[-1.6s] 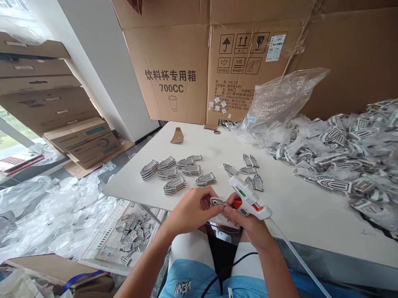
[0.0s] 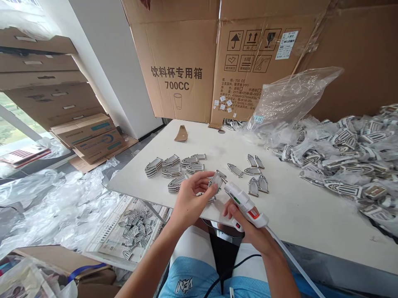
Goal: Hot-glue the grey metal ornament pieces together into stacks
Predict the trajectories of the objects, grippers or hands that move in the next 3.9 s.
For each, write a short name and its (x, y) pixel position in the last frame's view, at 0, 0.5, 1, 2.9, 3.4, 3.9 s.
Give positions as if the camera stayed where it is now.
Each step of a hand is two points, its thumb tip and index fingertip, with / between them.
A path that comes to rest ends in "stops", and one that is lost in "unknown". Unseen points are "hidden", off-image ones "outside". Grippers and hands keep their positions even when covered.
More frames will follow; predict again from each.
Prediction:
left hand: (220, 184)/(217, 175) (219, 183)/(216, 175) (218, 184)/(216, 175) (216, 185)/(215, 176) (212, 185)/(214, 175) (210, 185)/(215, 174)

